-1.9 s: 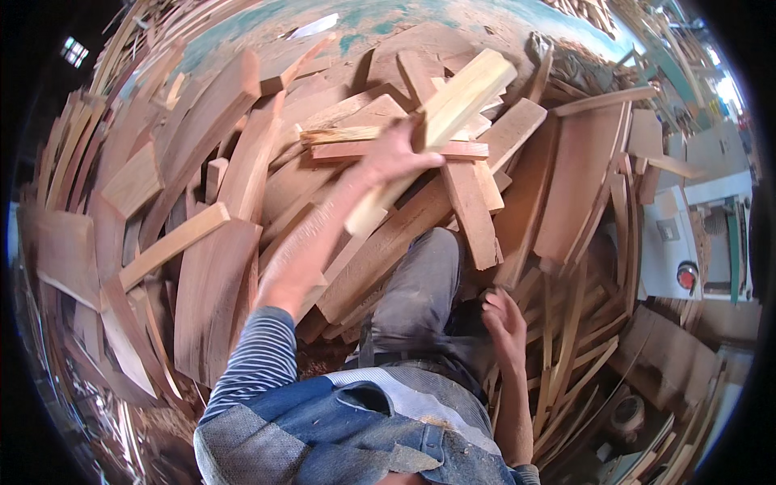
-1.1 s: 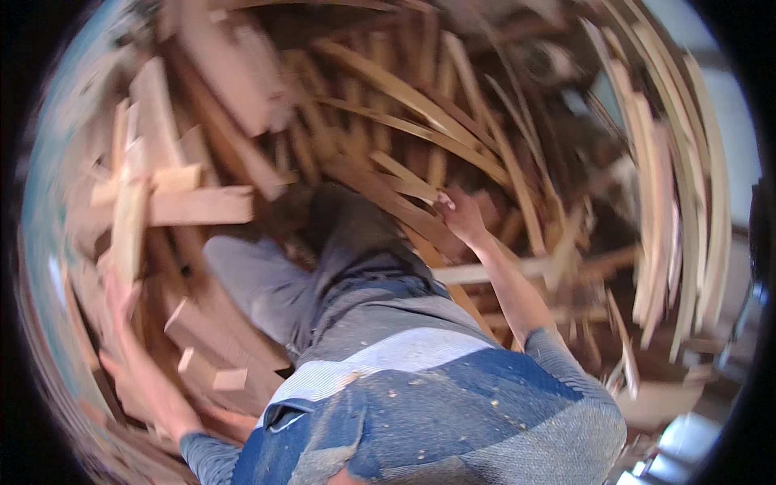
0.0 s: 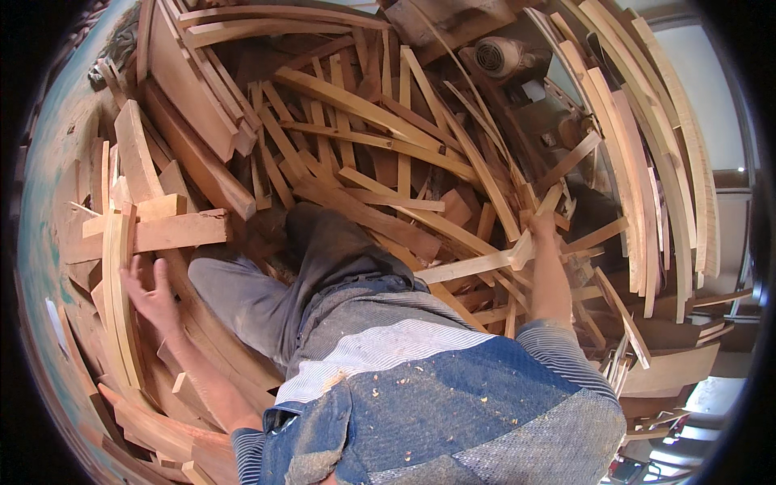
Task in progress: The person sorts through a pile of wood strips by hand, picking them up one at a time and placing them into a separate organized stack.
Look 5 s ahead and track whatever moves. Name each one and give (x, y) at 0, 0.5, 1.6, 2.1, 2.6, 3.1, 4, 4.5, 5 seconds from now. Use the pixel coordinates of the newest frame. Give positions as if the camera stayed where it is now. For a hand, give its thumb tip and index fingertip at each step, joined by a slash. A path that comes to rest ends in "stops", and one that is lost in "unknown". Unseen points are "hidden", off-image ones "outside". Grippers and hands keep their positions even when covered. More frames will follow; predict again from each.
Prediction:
pair of short pale wood strips: (537, 224) (541, 230) (540, 213) (542, 148) (225, 113) (170, 240) (153, 271) (121, 301) (141, 297)
left hand: (158, 262)/(125, 260) (195, 249)/(160, 236) (240, 249)/(209, 233) (236, 249)/(208, 235) (333, 211)/(292, 140) (157, 257)/(168, 223) (139, 262)/(142, 249) (137, 312)/(107, 300) (154, 307)/(130, 287)
right hand: (530, 217)/(538, 209) (533, 225)/(546, 223) (527, 216)/(552, 202) (532, 133)/(546, 93) (145, 159)/(124, 66) (210, 250)/(178, 213) (239, 302)/(211, 260) (278, 239)/(270, 217) (319, 236)/(313, 219)

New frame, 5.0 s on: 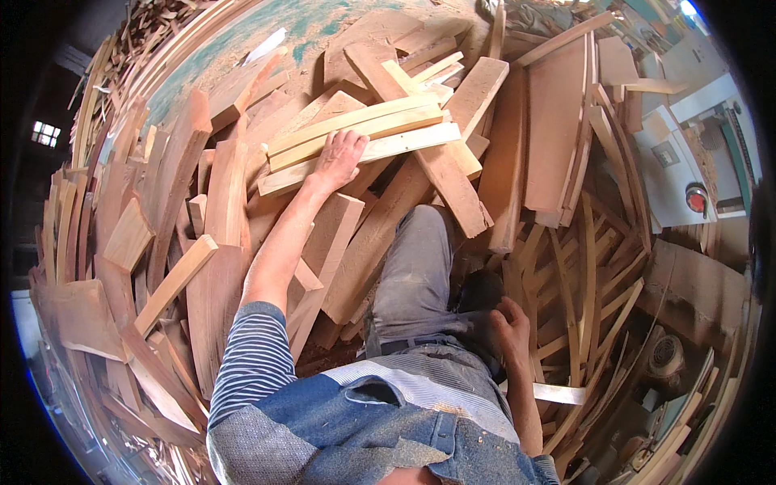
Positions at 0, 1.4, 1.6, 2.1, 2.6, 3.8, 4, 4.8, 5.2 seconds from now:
pair of short pale wood strips: (358, 153) (361, 135) (358, 153) stops
short pale wood strip: (548, 393) (548, 393) (548, 393) (561, 378) (544, 238) (507, 232) (467, 225) (428, 223) (403, 227)
short pale wood strip: hidden hidden hidden hidden hidden (554, 223) (493, 203) (451, 208) (422, 216)
short thin wood slat: hidden hidden hidden hidden hidden (578, 216) (512, 233) (467, 213) (438, 222)
left hand: (353, 169)/(364, 138) (361, 146)/(348, 111) (427, 197)/(421, 167) (489, 315)/(501, 282) (543, 268)/(544, 248) (517, 267)/(525, 230) (502, 251)/(505, 217) (452, 212)/(469, 204) (414, 209)/(426, 203)
right hand: (495, 314)/(502, 300) outside outside (567, 363)/(577, 363) (602, 399)/(609, 402) (569, 161)/(563, 147) (493, 127)/(498, 114) (498, 322)/(492, 312) (494, 312)/(490, 307)

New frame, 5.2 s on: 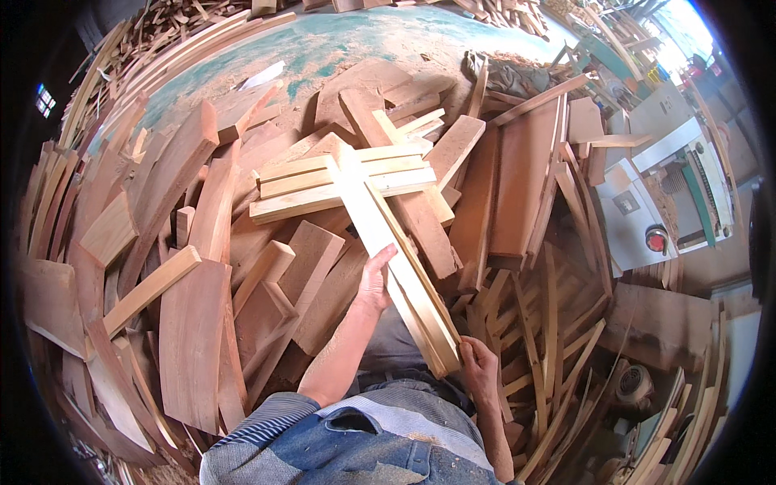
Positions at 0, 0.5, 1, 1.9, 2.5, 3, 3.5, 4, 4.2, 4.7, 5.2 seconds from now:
short pale wood strip: (386, 261) (376, 259) (410, 221) (335, 158) (341, 160) stops
short pale wood strip: (400, 255) (390, 252) (424, 209) (336, 148) stops
short thin wood slat: (415, 261) (409, 255) (490, 223) (490, 255) (487, 243) (475, 253) (467, 193) (548, 189) (555, 306) hidden hidden
left hand: (395, 246)/(405, 243) (385, 238)/(387, 230) (433, 197)/(419, 186) (334, 170)/(339, 146) (354, 169)/(356, 150) (340, 169)/(354, 150) (350, 176)/(355, 144) (348, 178)/(355, 142) (349, 174)/(357, 138) (366, 175)/(370, 138) (399, 250)/(404, 219)
right hand: (464, 344)/(460, 340) (443, 349)/(447, 335) (483, 330)/(475, 326) (486, 347)/(485, 347) (491, 337)/(493, 331) (481, 342)/(485, 335) (478, 266)/(473, 265) (533, 237)/(541, 226) (552, 367)/(555, 359) (540, 425)/(550, 428) (533, 441)/(541, 442)

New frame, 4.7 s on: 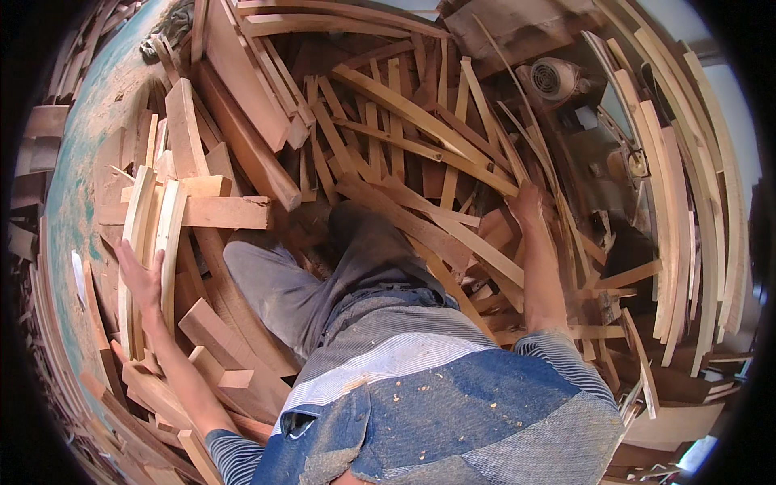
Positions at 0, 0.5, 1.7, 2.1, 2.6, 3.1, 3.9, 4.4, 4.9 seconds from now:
long thin curved wood slat: (500, 136) (504, 137) (397, 104) (296, 107) (269, 134) (250, 167) (216, 197) (200, 157) (415, 25)
long thin curved wood slat: (491, 133) (498, 140) (391, 106) (280, 118) (266, 139) (247, 171) (216, 200) (200, 160) (188, 187)
left hand: (155, 251)/(124, 237) (220, 261)/(192, 244) (347, 206)/(339, 184) (272, 110)/(293, 105) (254, 142)/(282, 126) (237, 162)/(251, 154) (190, 192)/(218, 179) (171, 165)/(201, 138) (166, 178)/(178, 173)
right hand: (510, 195)/(522, 186) (525, 205)/(533, 198) (444, 220)/(439, 191) (415, 253)/(404, 223) (410, 256)/(400, 219) (391, 245)/(384, 222) (392, 260)/(380, 239) (396, 230)/(394, 218) (464, 173)/(456, 166)

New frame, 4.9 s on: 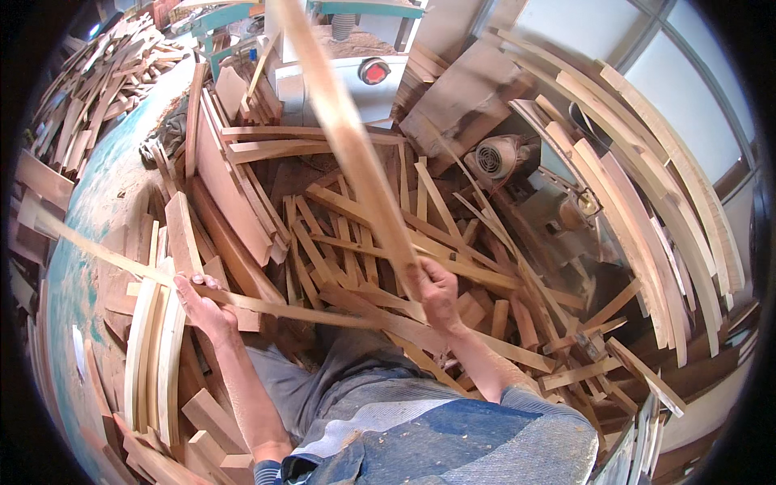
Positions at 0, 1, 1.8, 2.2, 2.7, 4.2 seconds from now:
long thin curved wood slat: (354, 152) (451, 55) hidden hidden hidden hidden
long thin curved wood slat: (194, 289) (166, 301) (181, 359) (178, 371) (178, 359) (201, 145)
thin yellowish wood slat: (461, 269) (461, 269) (461, 269) (406, 238) (392, 229) (337, 54)
left hand: (177, 279)/(186, 276) (166, 304)/(176, 297) (160, 342)/(170, 344) (155, 352)/(164, 352) (159, 341)/(167, 341) (245, 162)/(258, 147)
right hand: (411, 266)/(405, 262) (487, 70)/(498, 67) (470, 283)/(474, 268) (478, 277)/(480, 266) (488, 267)/(489, 250) (343, 21)/(279, 7)

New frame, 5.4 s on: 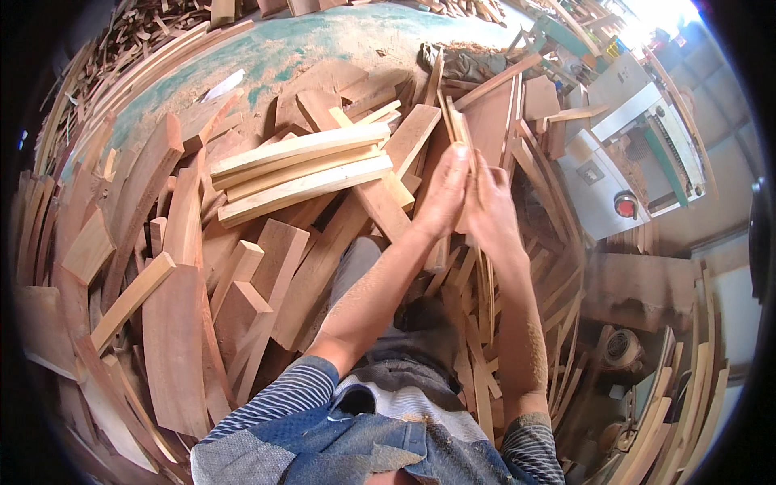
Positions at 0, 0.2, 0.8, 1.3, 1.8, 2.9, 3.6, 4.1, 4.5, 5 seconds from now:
long thin curved wood slat: (452, 164) (408, 183) (396, 221) (461, 63) (432, 85) hidden hidden hidden hidden hidden
thin yellowish wood slat: (466, 164) (419, 178) (404, 222) (467, 65) (464, 81) hidden hidden hidden hidden hidden
long thick curved wood strip: (537, 295) (537, 295) (537, 295) (537, 295) (537, 295) (537, 295) (530, 202) (374, 171) (324, 155) (315, 165)
thin reddish wood slat: hidden hidden hidden hidden hidden (486, 328) (569, 171) (557, 212) (549, 248) (548, 262)
left hand: (463, 148)/(473, 156) (415, 157)/(427, 164) (387, 173)/(387, 174) (383, 277)/(373, 270) (402, 297)/(399, 290) (392, 292)/(390, 286) (507, 278)/(508, 258) (377, 149)/(371, 147) (333, 176)/(330, 156) (315, 182)/(317, 165)
right hand: (472, 181)/(479, 154) (430, 213)/(441, 180) (435, 301)/(431, 299) (463, 98)/(471, 104) (528, 288)/(530, 281) (494, 364)/(498, 368) (553, 187)/(548, 176) (549, 266)/(543, 264) (540, 298)/(532, 302) (537, 309)/(528, 314)

